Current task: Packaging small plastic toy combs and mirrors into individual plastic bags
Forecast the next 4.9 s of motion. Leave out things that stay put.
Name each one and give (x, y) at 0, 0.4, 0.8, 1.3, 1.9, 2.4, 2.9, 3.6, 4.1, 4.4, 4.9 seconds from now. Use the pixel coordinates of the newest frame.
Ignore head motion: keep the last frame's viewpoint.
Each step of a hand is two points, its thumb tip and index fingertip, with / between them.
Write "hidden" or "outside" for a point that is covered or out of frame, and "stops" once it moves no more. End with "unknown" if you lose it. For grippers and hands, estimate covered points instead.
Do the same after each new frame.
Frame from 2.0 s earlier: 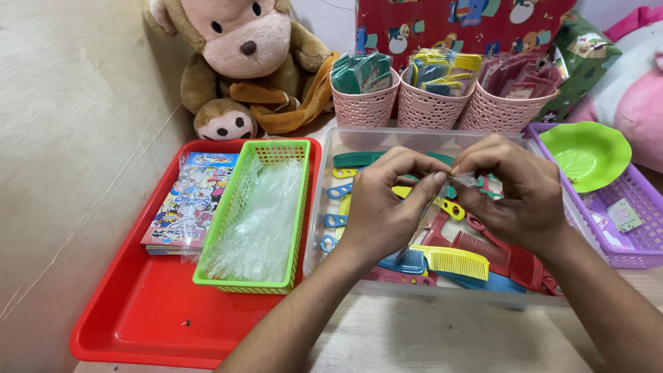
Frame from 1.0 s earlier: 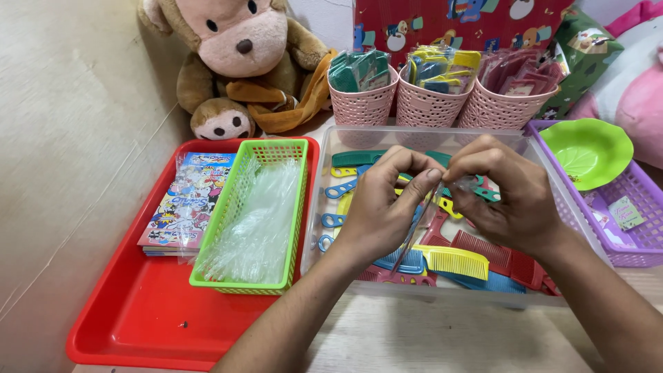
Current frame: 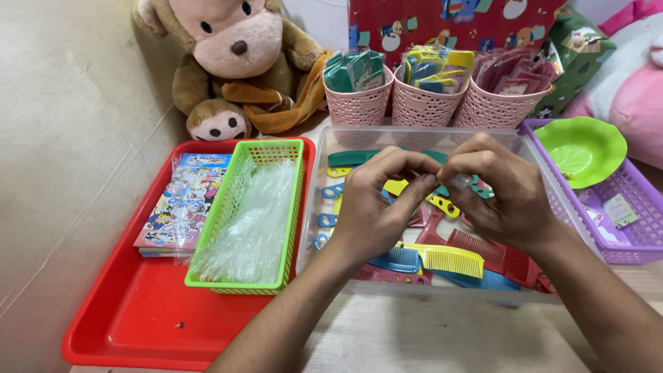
red comb in clear plastic sleeve: (418, 202) (425, 197) (429, 198) (430, 187) (390, 192) (511, 151) (550, 14) (511, 61) (496, 76) (493, 81) (498, 82)
left hand: (434, 178)/(440, 173) (438, 182)/(441, 170) (434, 187)/(439, 177) (442, 187)/(444, 187) (391, 141)/(395, 149) (386, 139)/(406, 146) (422, 207)/(403, 196) (420, 210)/(403, 197) (419, 210)/(402, 197) (420, 210)/(402, 197) (416, 204)/(399, 191)
right hand: (450, 178)/(446, 175) (452, 174)/(450, 168) (445, 186)/(450, 177) (470, 155)/(480, 150) (429, 199)/(412, 186) (494, 141)/(501, 138) outside (512, 77)/(535, 42) (512, 72)/(510, 45) (506, 81)/(502, 63) (513, 82)/(513, 58)

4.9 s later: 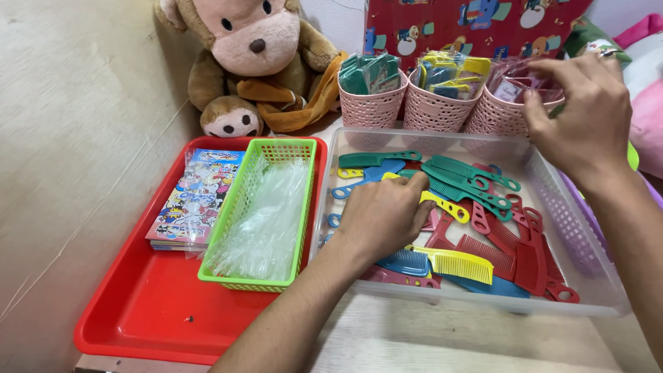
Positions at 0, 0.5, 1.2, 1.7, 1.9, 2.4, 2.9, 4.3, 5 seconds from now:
clear plastic sleeve: hidden hidden hidden (325, 150) (394, 141) (411, 154) (452, 196) (435, 197) (434, 201)
left hand: (430, 206)/(414, 192) (297, 190)/(278, 165) (268, 207)/(274, 184) (307, 149)/(325, 147) (385, 138)/(400, 123) (411, 161)/(403, 158) (459, 182)/(483, 138) (436, 205)/(442, 194) (448, 209)/(441, 197)
right hand: (532, 90)/(533, 65) (485, 199)/(478, 186) (491, 193)/(485, 187) (494, 188)/(484, 179) (484, 204)/(482, 179) (463, 216)/(460, 217) (467, 201)/(463, 200) (474, 203)/(484, 200) (470, 210)/(478, 204)

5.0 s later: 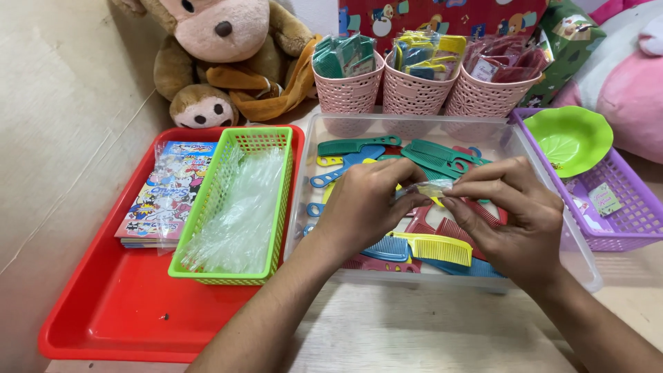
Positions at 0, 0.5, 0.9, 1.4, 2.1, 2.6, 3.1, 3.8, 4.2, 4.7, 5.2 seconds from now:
clear plastic sleeve: (409, 189) (400, 188) (403, 185) (382, 178) (373, 171) (372, 167) (372, 156) (373, 168) (369, 167) (363, 167) (366, 173)
red plastic comb: (467, 236) (467, 236) (467, 236) (467, 236) (467, 236) (467, 236) (467, 236) (467, 236) (467, 236) (467, 236) (487, 247)
left hand: (425, 197)/(416, 185) (420, 190)/(409, 179) (419, 192)/(413, 180) (427, 190)/(428, 150) (415, 169)/(430, 152) (424, 172)/(431, 141) (393, 137)/(395, 136) (423, 163)/(440, 140) (421, 170)/(437, 151) (406, 160)/(421, 146) (420, 177)/(427, 159)
right hand: (445, 197)/(452, 190) (454, 191)/(456, 188) (458, 190)/(454, 184) (456, 201)/(446, 177) (458, 204)/(451, 184) (454, 207)/(450, 179) (459, 197)/(449, 164) (456, 208)/(449, 171) (454, 209)/(449, 171) (465, 185)/(457, 181) (458, 232)/(459, 227)

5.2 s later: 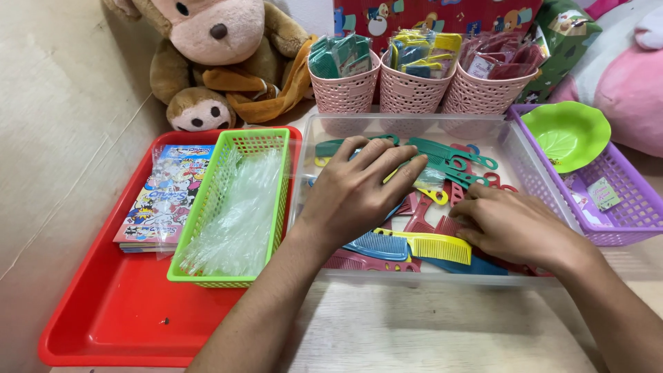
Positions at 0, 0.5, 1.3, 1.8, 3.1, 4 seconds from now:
clear plastic sleeve: (363, 173) (361, 171) (354, 160) (356, 164) (343, 166) (339, 165)
red plastic comb: (485, 245) (476, 204) (496, 164) (488, 175) (483, 185) (481, 189)
left hand: (417, 176)/(423, 157) (407, 166)/(419, 152) (411, 172)/(409, 143) (413, 174)/(415, 145) (405, 168)/(422, 156) (424, 176)/(430, 160)
right hand: (456, 230)/(458, 225) (465, 179)/(474, 176) (504, 159)/(472, 151) (479, 172)/(477, 146) (460, 184)/(461, 168) (459, 187)/(465, 165)

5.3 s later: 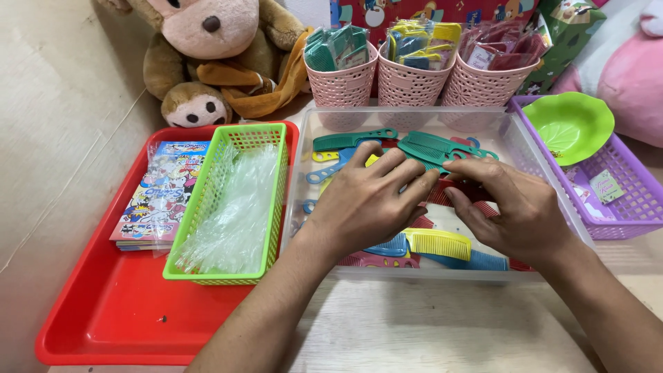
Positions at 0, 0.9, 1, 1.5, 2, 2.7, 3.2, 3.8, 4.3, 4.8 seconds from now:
red plastic comb: (466, 193) (455, 201) (456, 200) (448, 193) (441, 186) (441, 178) (439, 179) (437, 174) stops
small white and pink label card: hidden hidden hidden hidden hidden hidden hidden hidden (575, 166) (591, 137)
left hand: (435, 197)/(433, 170) (420, 194)/(410, 190) (419, 193)/(409, 190) (407, 188)/(400, 185) (402, 182)/(396, 181) (392, 176)/(392, 177) (390, 174)/(390, 176) stops
right hand: (450, 191)/(452, 165) (446, 196)/(441, 180) (445, 196)/(439, 179) (564, 115)/(557, 109) (592, 163)/(593, 163) (577, 200)/(575, 189) (574, 195)/(575, 188) (569, 179)/(574, 183) (584, 157)/(584, 153) (604, 131)/(603, 119)

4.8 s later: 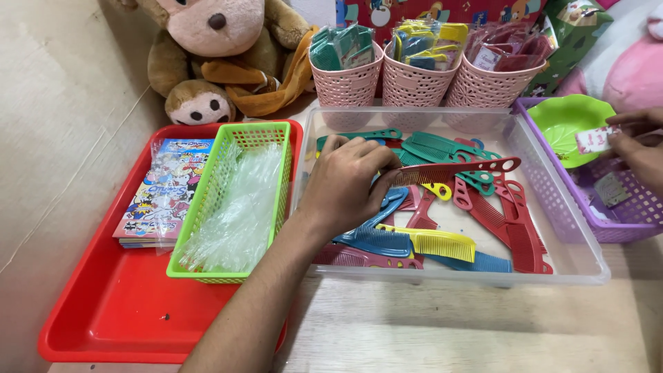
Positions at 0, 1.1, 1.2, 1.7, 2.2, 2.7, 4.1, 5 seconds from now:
red plastic comb: (441, 172) (455, 177) (458, 177) (464, 172) stops
small white and pink label card: (597, 139) (463, 190) (462, 189) (463, 185) stops
left hand: (396, 169)/(392, 170) (399, 170)/(402, 162) (408, 172)/(403, 164) (402, 159)/(408, 155) (398, 155)/(408, 144) (404, 161)/(417, 147) (406, 159)/(413, 145) (404, 154)/(414, 145)
right hand: (610, 133)/(609, 121) (477, 186)/(472, 181) (476, 185)/(473, 179) (478, 183)/(475, 177) stops

